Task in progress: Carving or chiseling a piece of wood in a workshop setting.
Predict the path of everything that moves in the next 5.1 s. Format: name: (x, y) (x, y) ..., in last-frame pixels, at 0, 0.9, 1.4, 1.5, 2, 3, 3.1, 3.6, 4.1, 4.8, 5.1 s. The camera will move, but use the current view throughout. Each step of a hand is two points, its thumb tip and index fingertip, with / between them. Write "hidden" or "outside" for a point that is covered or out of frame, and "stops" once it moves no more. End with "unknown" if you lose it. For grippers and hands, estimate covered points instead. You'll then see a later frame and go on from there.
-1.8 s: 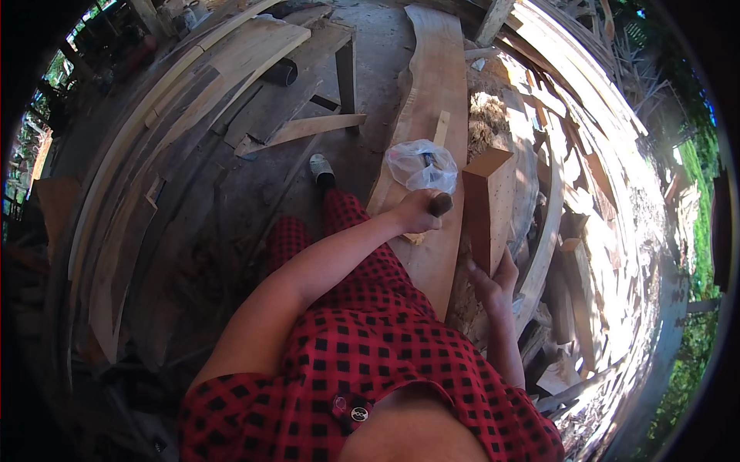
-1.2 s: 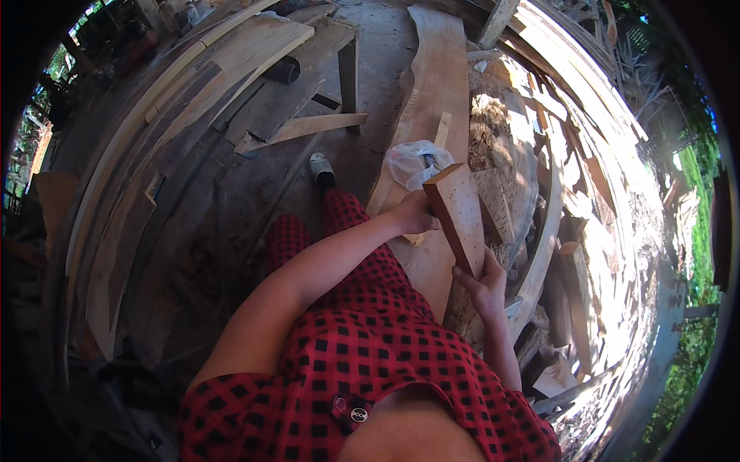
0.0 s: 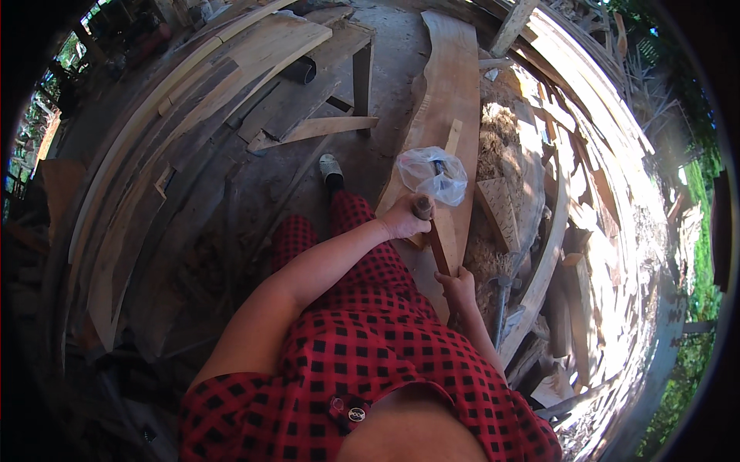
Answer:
thick wooden block with pitted face: (443, 238) (442, 239) (490, 207) (469, 213) (453, 221) (473, 211) (451, 218) (451, 221) (466, 210) (459, 213) (449, 221)
left hand: (428, 226)/(429, 218) (425, 220)/(422, 209) (434, 222)/(433, 212) (438, 229)/(441, 212) (446, 219)/(450, 205) (438, 225)/(441, 211) (443, 222)/(444, 207) (442, 218)/(442, 203) (440, 222)/(442, 207) (439, 223)/(438, 210) (443, 216)/(443, 200)
right hand: (437, 274)/(445, 274) (431, 272)/(445, 273) (464, 254)/(473, 243) (464, 259)/(476, 245) (457, 272)/(470, 252) (458, 267)/(473, 243) (455, 270)/(469, 246) (453, 273)/(469, 248) (459, 266)/(473, 241) (459, 266)/(470, 249) (458, 273)/(472, 247)

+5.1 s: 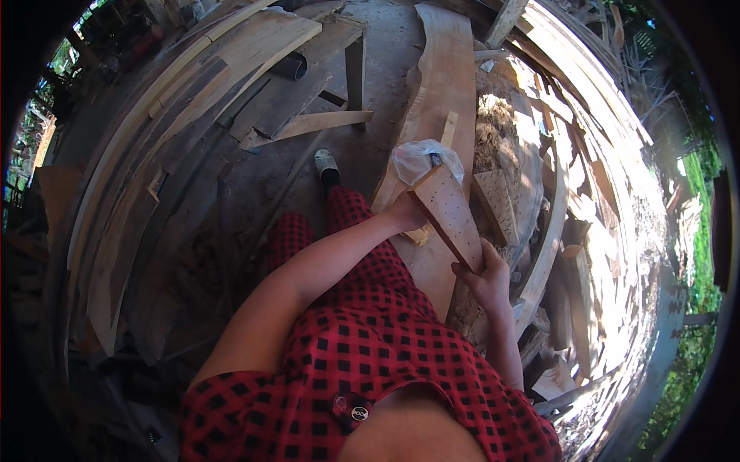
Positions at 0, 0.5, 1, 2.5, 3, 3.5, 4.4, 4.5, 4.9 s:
thick wooden block with pitted face: (446, 215) (448, 213) (455, 208) (446, 214) (463, 204) (461, 206) (449, 211) (452, 211) (460, 205)

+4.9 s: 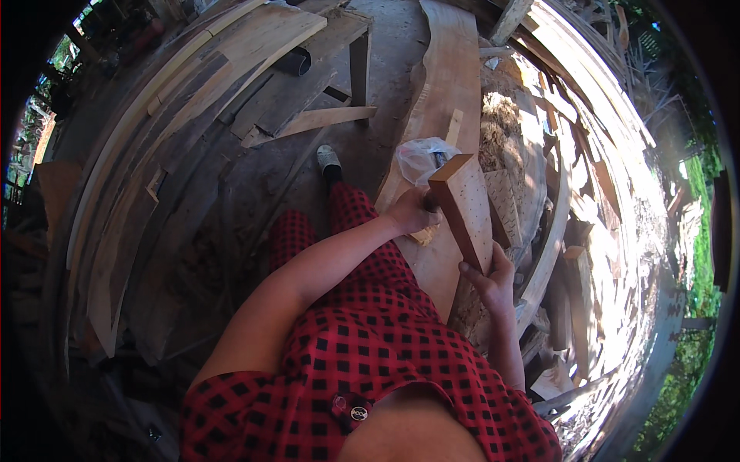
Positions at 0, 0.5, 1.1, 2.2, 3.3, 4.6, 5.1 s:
thick wooden block with pitted face: (465, 208) (454, 215) (473, 214) (454, 209) (450, 209) (464, 201) (440, 211)

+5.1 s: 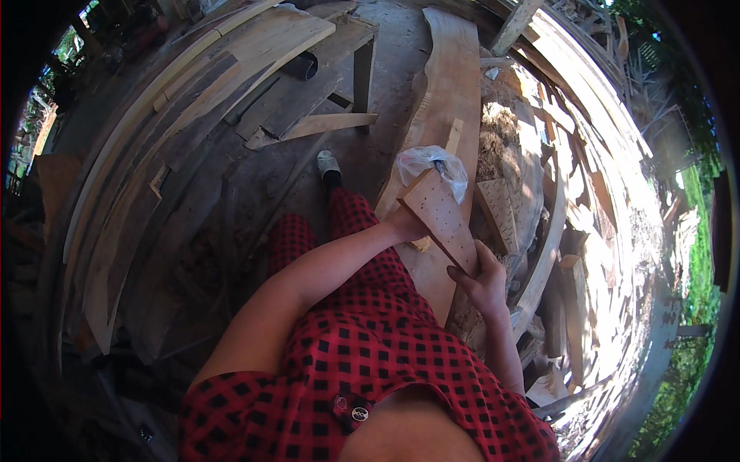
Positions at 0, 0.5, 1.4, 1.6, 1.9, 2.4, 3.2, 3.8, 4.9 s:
thick wooden block with pitted face: (441, 217) (449, 214) (443, 215) (451, 208) (443, 211) (449, 205) (466, 198) (453, 213) (477, 203)
right hand: (454, 270)/(469, 241) (457, 269)/(472, 242) (450, 267)/(465, 241) (450, 263)/(466, 237) (446, 263)/(459, 239) (448, 262)/(464, 233) (466, 262)/(482, 232) (468, 265)/(481, 239) (471, 264)/(488, 236)

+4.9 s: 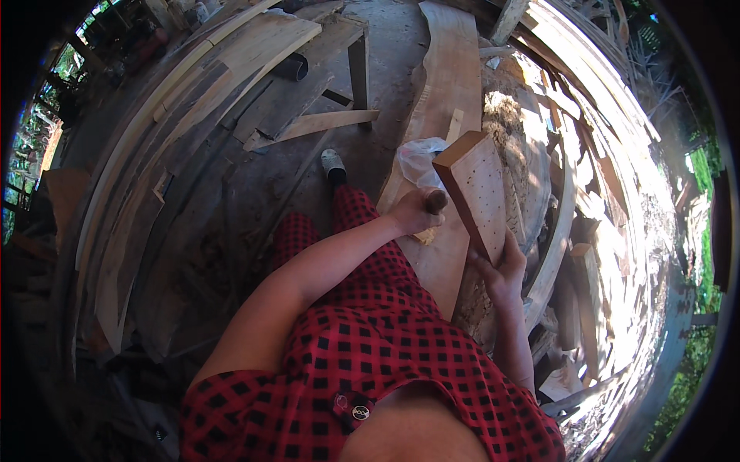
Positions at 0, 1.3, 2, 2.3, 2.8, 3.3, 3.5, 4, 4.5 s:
thick wooden block with pitted face: (473, 191) (442, 235) (441, 235) (466, 202) (463, 192) (450, 203) (461, 195) (477, 181) (456, 216)
wooden-handled chisel: (434, 203) (425, 194) (407, 186) (430, 199) (429, 199) (428, 197) (428, 197) (427, 193) (420, 192)
left hand: (440, 220)/(443, 206) (437, 212)/(431, 204) (425, 198)/(417, 195) (437, 213)/(433, 204) (436, 213)/(440, 201) (439, 212)/(441, 198) (436, 211)/(437, 198) (433, 211)/(436, 198) (430, 206)/(425, 201)
right hand: (470, 254)/(487, 225) (443, 267)/(448, 272) (438, 268)/(446, 271) (461, 251)/(465, 248) (464, 256)/(480, 225) (460, 259)/(475, 231) (467, 253)/(482, 228) (464, 249)/(478, 223) (453, 257)/(463, 255)

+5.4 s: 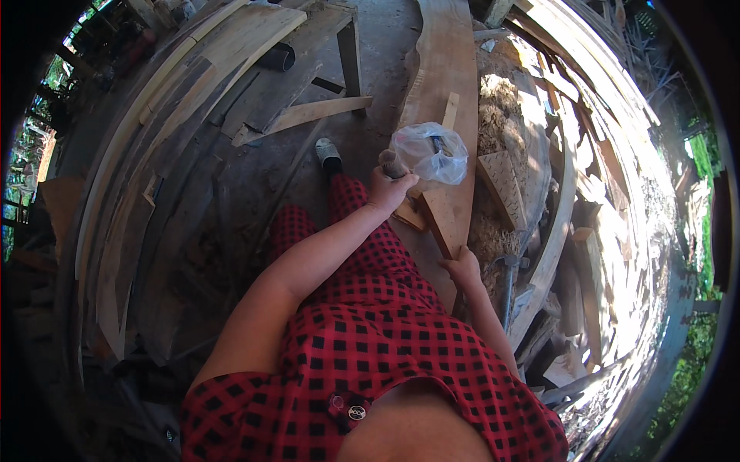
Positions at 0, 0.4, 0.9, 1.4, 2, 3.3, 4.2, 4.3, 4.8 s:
thick wooden block with pitted face: (443, 223) (448, 217) (436, 193) (441, 184) (449, 161) (450, 166) (421, 177) (427, 162) (444, 148)
wooden-handled chisel: (392, 167) (415, 177) hidden hidden (417, 178) (419, 180) (411, 180) stops
left hand: (417, 176)/(408, 179) (430, 189)/(423, 186) (434, 191)/(435, 176) (431, 185)/(434, 172) (430, 190)/(428, 176) (429, 193)/(429, 176) (426, 184)/(424, 168) (424, 191)/(424, 176) (425, 191)/(422, 182)
right hand: (440, 261)/(457, 255) (443, 254)/(455, 254) (458, 249)/(472, 216) (465, 242)/(477, 212) (458, 232)/(474, 197) (458, 234)/(474, 199) (453, 229)/(465, 194) (449, 226)/(464, 189) (451, 219)/(466, 185)

